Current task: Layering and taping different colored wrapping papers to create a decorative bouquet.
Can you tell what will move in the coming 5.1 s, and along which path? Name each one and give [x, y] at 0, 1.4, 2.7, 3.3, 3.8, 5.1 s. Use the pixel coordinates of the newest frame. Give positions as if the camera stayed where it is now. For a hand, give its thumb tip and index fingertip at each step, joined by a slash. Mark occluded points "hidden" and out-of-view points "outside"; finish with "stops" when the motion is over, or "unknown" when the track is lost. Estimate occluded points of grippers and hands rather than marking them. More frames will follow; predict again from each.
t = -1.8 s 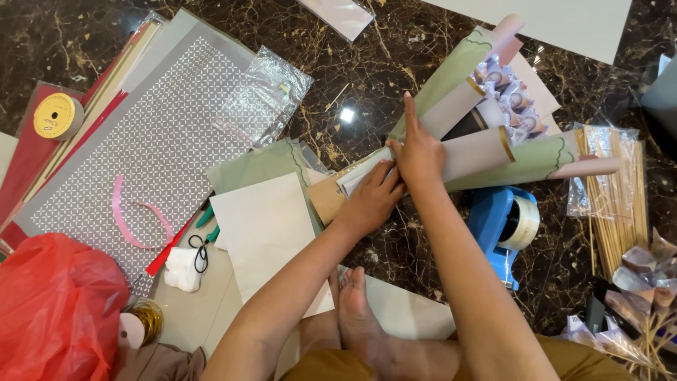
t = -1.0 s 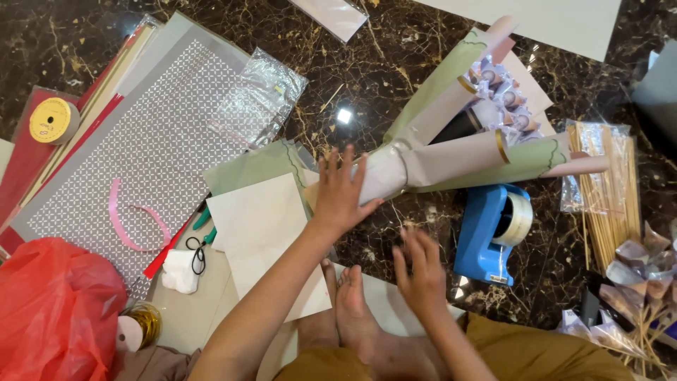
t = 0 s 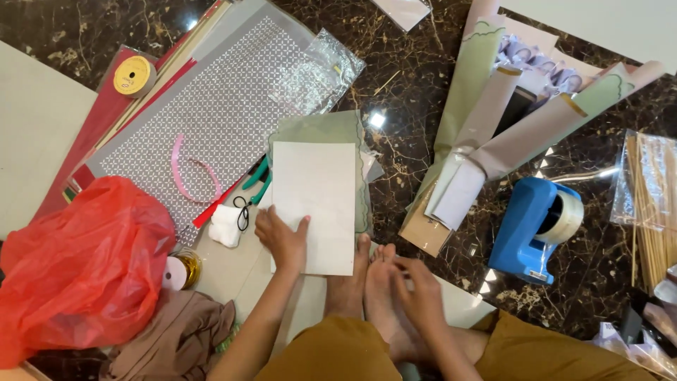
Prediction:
white paper sheet: [314, 207] [283, 175] stops
green scallop-edged wrapping sheet: [319, 131] [373, 290] [591, 199] [533, 163] [588, 194] [634, 183]
green scallop-edged wrapping sheet: hidden [356, 220] [356, 220] [356, 220] [346, 132] [448, 138]
left hand: [307, 219]/[275, 208] [329, 249]/[288, 190] [476, 98]/[471, 93] [432, 109]/[431, 106] [388, 141]/[371, 139] [391, 94]/[382, 83]
right hand: [395, 272]/[397, 260] [442, 277]/[449, 229] [650, 267]/outside [574, 228]/[601, 219] [660, 270]/[675, 269] [498, 218]/[495, 209]

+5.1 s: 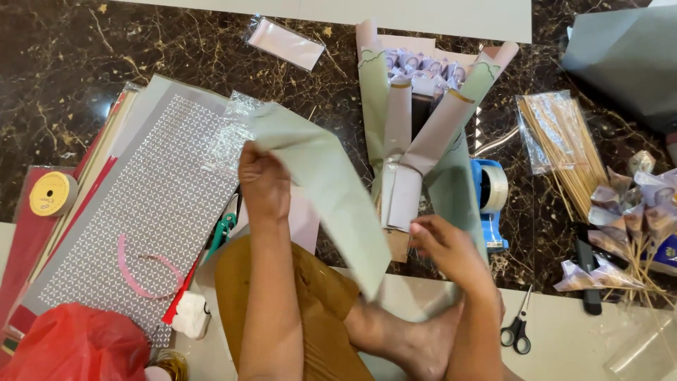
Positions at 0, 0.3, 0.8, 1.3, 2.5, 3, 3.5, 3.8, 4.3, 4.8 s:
green scallop-edged wrapping sheet: [326, 190] [310, 189] [360, 157] [382, 183] [381, 133] [378, 133] [378, 132] [383, 131] [385, 126] [381, 134]
left hand: [283, 153]/[271, 147] [252, 153]/[249, 143] [237, 140]/[288, 129] [315, 160]/[312, 155] [387, 180]/[378, 164] [386, 167]/[364, 152] [395, 181]/[381, 177] [399, 182]/[380, 164] [402, 177]/[391, 169] [408, 177]/[386, 168]
right hand: [415, 229]/[413, 220] [424, 220]/[391, 198] [446, 208]/[481, 184] [448, 226]/[459, 209] [406, 193]/[406, 177] [410, 181]/[410, 174] [407, 179]/[408, 170] [411, 182]/[411, 169] stops

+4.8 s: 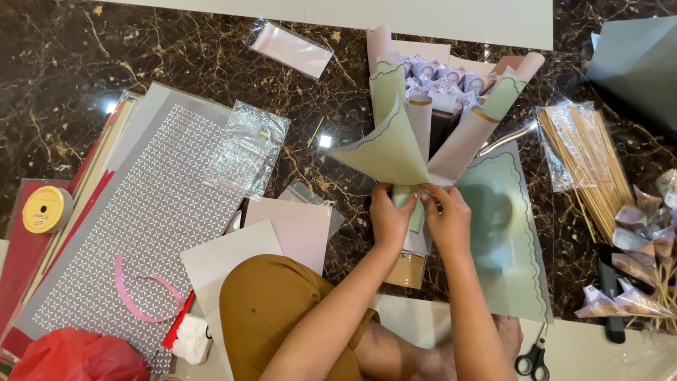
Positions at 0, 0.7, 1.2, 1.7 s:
green scallop-edged wrapping sheet: [391, 157] [385, 140] [403, 139] [404, 141]
right hand: [423, 198]/[423, 187] [332, 175]/[319, 129] [391, 94]/[391, 64] [389, 86]/[395, 50]

